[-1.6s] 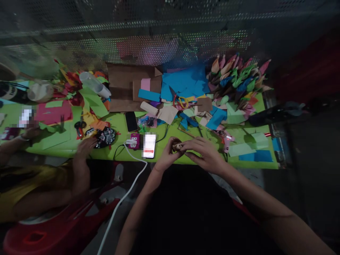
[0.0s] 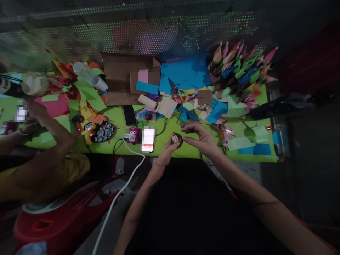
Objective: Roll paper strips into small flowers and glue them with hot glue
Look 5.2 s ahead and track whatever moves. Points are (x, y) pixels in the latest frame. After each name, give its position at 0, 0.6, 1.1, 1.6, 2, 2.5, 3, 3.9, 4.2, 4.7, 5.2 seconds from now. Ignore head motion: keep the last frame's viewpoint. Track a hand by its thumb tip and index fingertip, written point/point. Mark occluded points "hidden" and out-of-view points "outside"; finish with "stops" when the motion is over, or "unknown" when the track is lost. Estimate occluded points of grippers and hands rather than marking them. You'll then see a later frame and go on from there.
left hand: (180, 142)/(179, 140) (183, 146)/(181, 142) (185, 150)/(181, 143) (185, 149)/(182, 142) (185, 150)/(181, 144) (185, 149)/(182, 142) (188, 149)/(182, 140) (187, 150)/(184, 142) (188, 150)/(184, 143) (188, 150)/(183, 142) (185, 147)/(181, 139)
right hand: (182, 138)/(181, 133) (183, 142)/(177, 144) (181, 145)/(178, 147) (180, 142)/(178, 143) (180, 145)/(179, 144) (181, 139)/(181, 142) (183, 141)/(179, 142) (184, 141)/(182, 143) (183, 144)/(180, 147) (184, 144)/(181, 146) (184, 147)/(176, 145)

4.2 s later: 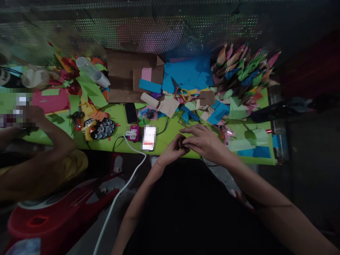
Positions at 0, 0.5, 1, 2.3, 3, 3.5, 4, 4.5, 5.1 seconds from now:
rolled brown paper flower: (182, 142) (181, 142) (178, 140) (181, 136) (182, 137) (182, 137) (175, 138) (182, 142) (184, 143)
left hand: (190, 149)/(186, 142) (190, 149)/(184, 141) (187, 147)/(183, 138) (183, 144)/(184, 133) (186, 144)/(186, 135) (186, 144)/(186, 136) (181, 144)/(179, 137) (187, 148)/(184, 143) (187, 149)/(185, 146)
right hand: (185, 143)/(182, 146) (186, 143)/(183, 144) (186, 146)/(178, 144) (186, 141)/(179, 139) (190, 139)/(183, 139) (188, 142)/(182, 141) (217, 124)/(213, 122) (186, 142)/(186, 142) (186, 142)/(187, 142)

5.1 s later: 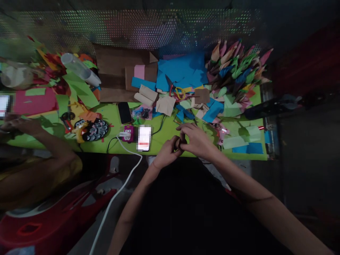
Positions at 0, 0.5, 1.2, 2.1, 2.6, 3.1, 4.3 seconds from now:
rolled brown paper flower: (180, 143) (179, 144) (180, 145) (172, 144) (171, 147) (170, 144) hidden
right hand: (181, 142)/(182, 143) (181, 144)/(183, 143) (179, 146)/(179, 147) (178, 152)/(172, 147) (178, 156)/(170, 150) (180, 151)/(171, 144) (178, 114)/(181, 115)

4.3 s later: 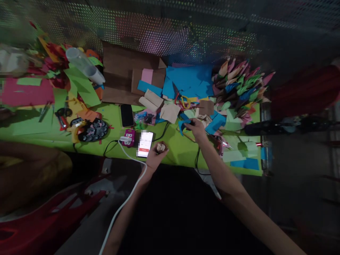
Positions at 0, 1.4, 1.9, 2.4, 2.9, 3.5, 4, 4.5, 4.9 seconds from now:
rolled brown paper flower: hidden (174, 147) (179, 149) (182, 154) (183, 158) (178, 154) (174, 151) (178, 152) (178, 152)
blue paper strip: (184, 124) (191, 150) (191, 148) (189, 149) (187, 155) (180, 150) (177, 151) (183, 158) (187, 158)
right hand: (183, 124)/(185, 124) (188, 155)/(185, 149) (191, 151)/(190, 145) (184, 153)/(184, 150) (186, 158)/(178, 154) (186, 155)/(181, 156) (188, 151)/(186, 149) (181, 151)/(188, 155) (184, 156)/(186, 155)

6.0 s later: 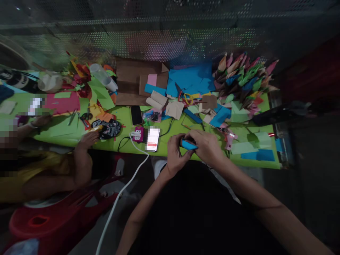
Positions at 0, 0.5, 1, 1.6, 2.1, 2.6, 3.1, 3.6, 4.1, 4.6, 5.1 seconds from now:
blue paper strip: (188, 145) (187, 146) (183, 144) (177, 139) (178, 140) (179, 140) (179, 138) (180, 138) (178, 139) (178, 141) (178, 142)
left hand: (194, 150)/(186, 137) (194, 151)/(185, 138) (185, 145)/(185, 143) (175, 139)/(179, 138) (175, 139)/(178, 137) (174, 139)/(180, 138) stops
right hand: (188, 139)/(186, 142) (190, 141)/(185, 144) (185, 141)/(182, 143) (182, 144)/(177, 145) (182, 143)/(179, 146) (186, 141)/(179, 144) (186, 139)/(182, 141) (187, 138)/(183, 136) (186, 139)/(184, 141) (185, 141)/(181, 141) (184, 141)/(181, 142)

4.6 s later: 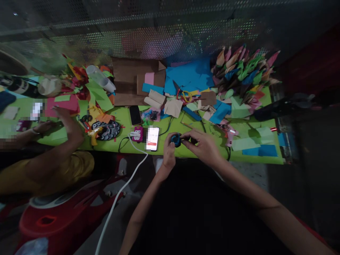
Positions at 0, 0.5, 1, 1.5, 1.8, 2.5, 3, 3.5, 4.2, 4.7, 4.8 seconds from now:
blue paper strip: (176, 140) (176, 141) (178, 144) (181, 146) (181, 145) (182, 142) (180, 143) (173, 141) (173, 140) (178, 145) (179, 145)
left hand: (172, 141)/(178, 136) (174, 146)/(177, 136) (178, 150)/(179, 136) (182, 152)/(181, 137) (182, 152)/(180, 139) (183, 146)/(180, 138) (182, 145)/(180, 139) (173, 142)/(176, 139) (175, 144)/(175, 137) (181, 150)/(178, 140) (182, 150)/(179, 141)
right hand: (183, 140)/(179, 140) (182, 140)/(179, 141) (182, 142)/(179, 143) (186, 140)/(185, 145) (187, 141)/(183, 144) (185, 141)/(180, 141) (184, 143)/(178, 143) (182, 139)/(181, 141) (179, 143)/(177, 143) (183, 142)/(180, 143) (183, 142)/(181, 144)

